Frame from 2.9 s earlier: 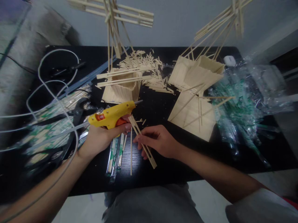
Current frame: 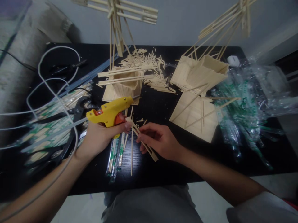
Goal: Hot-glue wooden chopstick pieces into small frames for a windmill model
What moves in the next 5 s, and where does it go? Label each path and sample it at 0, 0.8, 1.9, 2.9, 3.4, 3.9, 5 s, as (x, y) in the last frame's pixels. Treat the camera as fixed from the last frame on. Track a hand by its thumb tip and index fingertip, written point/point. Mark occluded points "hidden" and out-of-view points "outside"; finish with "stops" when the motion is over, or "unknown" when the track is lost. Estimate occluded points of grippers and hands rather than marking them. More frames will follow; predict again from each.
yellow hot glue gun: (110, 111) (111, 113) (117, 117) stops
small chopstick frame: (142, 139) (145, 144) (149, 147) (151, 142) (150, 142) (150, 141) (151, 144)
left hand: (131, 123)/(120, 120) (133, 121)/(124, 124) (136, 127)/(132, 123) (136, 127)/(131, 126) (135, 125)/(129, 128) (134, 124)/(128, 128) (136, 126)/(129, 130)
right hand: (135, 140)/(136, 136) (136, 135)/(134, 142) (138, 132)/(138, 142) (139, 127)/(137, 140) (139, 128)/(136, 138) (140, 128)/(138, 136) (140, 132)/(142, 134)

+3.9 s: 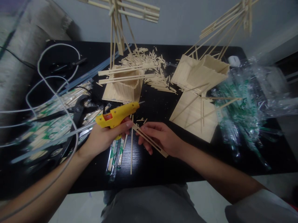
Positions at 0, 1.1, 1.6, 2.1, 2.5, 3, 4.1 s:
yellow hot glue gun: (117, 115) (118, 117) (120, 119) (123, 120) (125, 121) (126, 121) (122, 118)
small chopstick frame: (150, 141) (151, 144) (152, 152) (138, 162) (136, 161) (139, 160) (141, 151)
left hand: (134, 123)/(128, 127) (136, 125)/(129, 129) (136, 128)/(130, 130) (137, 131)/(133, 134) (139, 130)/(134, 135) (140, 130)/(135, 135) (138, 126)/(133, 130)
right hand: (140, 127)/(138, 135) (140, 131)/(142, 134) (140, 133)/(141, 137) (135, 143)/(137, 144) (135, 143)/(139, 147) (138, 143)/(140, 147) (135, 140)/(140, 137)

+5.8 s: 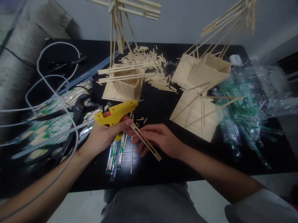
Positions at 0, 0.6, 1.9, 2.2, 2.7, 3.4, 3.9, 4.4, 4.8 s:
yellow hot glue gun: (116, 113) (117, 114) (118, 116) (118, 117) (119, 117) (123, 120) (118, 116) (121, 118) (113, 112)
small chopstick frame: (146, 141) (147, 145) (150, 143) (151, 143) (150, 143) (150, 147) (147, 144) (146, 146) (145, 144)
left hand: (135, 123)/(130, 125) (134, 123)/(130, 128) (136, 124)/(131, 129) (136, 125)/(132, 131) (137, 125)/(133, 130) (138, 128)/(135, 133) (135, 125)/(130, 128) (137, 126)/(132, 130) (129, 119)/(126, 122)
right hand: (138, 133)/(134, 139) (137, 133)/(134, 140) (137, 130)/(137, 141) (137, 130)/(138, 141) (139, 131)/(136, 139) (140, 137)/(139, 143) (140, 129)/(136, 134) (139, 135)/(142, 137) (147, 123)/(148, 130)

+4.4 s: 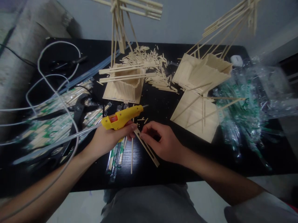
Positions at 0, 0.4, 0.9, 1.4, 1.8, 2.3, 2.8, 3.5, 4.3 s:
yellow hot glue gun: (122, 118) (114, 112) (120, 117) (126, 119) (125, 120) (124, 119) (119, 113) (122, 117) (123, 118)
small chopstick frame: (146, 147) (145, 144) (145, 151) (142, 158) (144, 163) (147, 163) (140, 156) (144, 154) (147, 152)
left hand: (138, 126)/(133, 130) (130, 120)/(127, 122) (137, 126)/(131, 132) (140, 129)/(134, 135) (139, 132)/(135, 137) (137, 131)/(134, 135) (133, 124)/(129, 128) (136, 126)/(133, 130) (139, 127)/(135, 131)
right hand: (140, 135)/(142, 137) (148, 124)/(149, 131) (139, 135)/(139, 138) (141, 138)/(143, 143) (141, 143)/(144, 145) (139, 143)/(145, 142) (149, 130)/(152, 133) (136, 139)/(139, 143) (141, 138)/(142, 141)

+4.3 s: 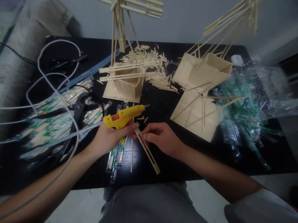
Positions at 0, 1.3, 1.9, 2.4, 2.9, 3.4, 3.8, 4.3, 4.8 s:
yellow hot glue gun: (123, 116) (120, 114) (124, 116) (113, 110) (119, 113) (125, 119) (119, 113) (120, 114) (110, 110)
small chopstick frame: (147, 151) (144, 148) (143, 149) (141, 144) (143, 149) (142, 156) (145, 148) (145, 147) (145, 135)
left hand: (138, 126)/(134, 130) (135, 122)/(131, 127) (138, 125)/(133, 129) (130, 116)/(125, 121) (134, 123)/(130, 128) (139, 129)/(135, 134) (133, 121)/(129, 125) (136, 122)/(132, 129) (131, 115)/(126, 117)
right hand: (140, 137)/(142, 140) (137, 135)/(138, 133) (139, 136)/(142, 139) (144, 129)/(148, 130) (140, 132)/(138, 131) (141, 138)/(142, 142) (147, 136)/(148, 141) (138, 133)/(138, 135) (141, 129)/(137, 137)

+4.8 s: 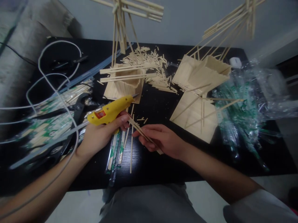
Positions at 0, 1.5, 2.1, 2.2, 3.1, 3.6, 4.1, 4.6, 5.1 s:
yellow hot glue gun: (110, 111) hidden (114, 117) (122, 123) (120, 123) (115, 119) (114, 119) (119, 125) (115, 119)
small chopstick frame: (145, 136) (153, 128) (153, 128) (152, 128) (153, 127) (153, 126) (153, 126) (153, 127) (154, 129)
right hand: (141, 130)/(137, 138) (148, 119)/(143, 125) (147, 120)/(143, 125) (147, 119)/(144, 125) (149, 121)/(151, 126) (148, 122)/(152, 127) (149, 122)/(151, 127) (149, 121)/(149, 127) (149, 121)/(146, 127)

